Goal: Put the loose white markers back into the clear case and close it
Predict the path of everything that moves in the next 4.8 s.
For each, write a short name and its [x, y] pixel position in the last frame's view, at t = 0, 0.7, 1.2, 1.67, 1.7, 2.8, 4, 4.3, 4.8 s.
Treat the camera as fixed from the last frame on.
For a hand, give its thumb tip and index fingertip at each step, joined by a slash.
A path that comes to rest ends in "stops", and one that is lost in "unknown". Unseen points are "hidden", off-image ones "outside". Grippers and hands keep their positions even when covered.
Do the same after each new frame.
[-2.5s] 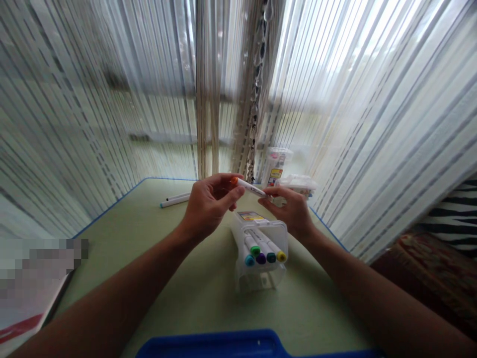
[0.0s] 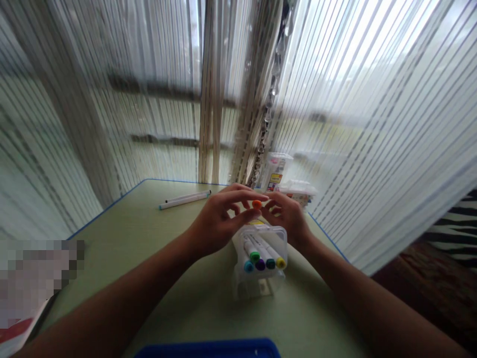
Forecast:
white marker with orange ends: [259, 205] [251, 198] [259, 208] [259, 209] [259, 209] [258, 208] [257, 212] [257, 213] [251, 191]
left hand: [261, 215]/[269, 202] [252, 204]/[253, 193] [263, 218]/[270, 204] [263, 219]/[271, 205] [263, 219]/[271, 204] [262, 220]/[269, 206] [264, 226]/[272, 209] [264, 226]/[272, 209] [239, 195]/[239, 187]
right hand: [259, 209]/[258, 204] [256, 210]/[255, 206] [258, 208]/[257, 204] [258, 208]/[257, 204] [259, 208]/[257, 204] [258, 208]/[257, 204] [256, 210]/[257, 204] [257, 209]/[258, 204] [263, 200]/[267, 193]

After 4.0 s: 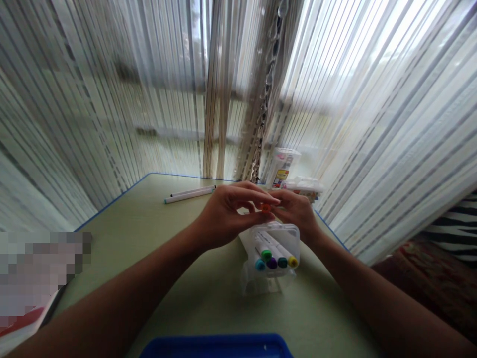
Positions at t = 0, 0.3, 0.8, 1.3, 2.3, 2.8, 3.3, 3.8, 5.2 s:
white marker with orange ends: [266, 208] [266, 208] [259, 185] [229, 175] [227, 188] [236, 179] [243, 171] [247, 171] [246, 168]
left hand: [275, 221]/[284, 205] [274, 221]/[283, 204] [248, 190]/[247, 181] [234, 188]/[237, 183] [240, 191]/[240, 185] [234, 193]/[239, 189] [239, 193]/[236, 202] [241, 195]/[233, 209] [234, 190]/[238, 195]
right hand: [263, 205]/[264, 200] [264, 205]/[265, 199] [272, 195]/[275, 189] [225, 188]/[227, 175] [224, 199]/[224, 191] [238, 190]/[237, 176] [262, 138]/[259, 157] [256, 141]/[260, 161] [259, 163]/[254, 146]

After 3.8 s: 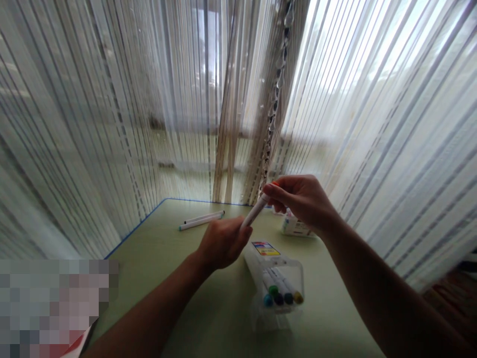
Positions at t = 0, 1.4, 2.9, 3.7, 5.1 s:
white marker with orange ends: [255, 211] [254, 208] [352, 318] [288, 286] [278, 276]
left hand: [250, 229]/[243, 241] [244, 224]/[247, 227] [256, 237]/[259, 235] [255, 235]/[260, 237] [252, 232]/[258, 236]
right hand: [262, 189]/[266, 200] [265, 206]/[261, 188] [396, 353]/[394, 332] [290, 311]/[287, 303] [304, 254]/[301, 255]

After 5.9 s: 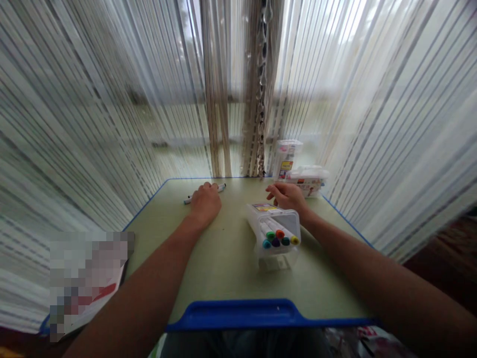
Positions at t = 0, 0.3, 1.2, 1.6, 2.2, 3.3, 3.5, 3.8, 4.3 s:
white marker with light teal ends: [206, 196] [206, 196] [231, 186] [247, 179] [252, 183] [263, 183] [274, 175] [250, 182] [255, 180]
left hand: [215, 195]/[217, 191] [213, 196]/[212, 192] [233, 187]/[233, 187] [243, 179]/[237, 175] [248, 185]/[243, 181] [257, 193]/[256, 189] [254, 189]/[251, 184] [251, 184]/[246, 170] [240, 180]/[244, 178]
right hand: [268, 187]/[266, 196] [267, 188]/[268, 198] [268, 186]/[266, 195] [266, 180]/[260, 184] [265, 185]/[265, 179] [264, 185]/[263, 181] [272, 175]/[266, 175] [264, 186]/[259, 188] [277, 177]/[273, 175]

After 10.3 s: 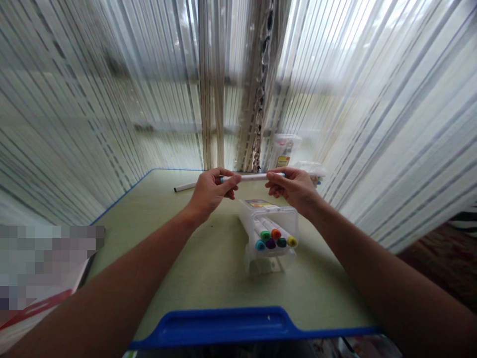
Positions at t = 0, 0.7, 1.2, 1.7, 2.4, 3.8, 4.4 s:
left hand: [246, 175]/[237, 178] [231, 167]/[236, 170] [224, 167]/[234, 167] [239, 174]/[235, 179] [233, 168]/[235, 171] [246, 177]/[237, 178] [233, 169]/[235, 171]
right hand: [268, 173]/[268, 174] [276, 168]/[268, 167] [279, 166]/[268, 166] [269, 171]/[268, 174] [271, 169]/[267, 171] [266, 175]/[267, 176] [272, 168]/[268, 170]

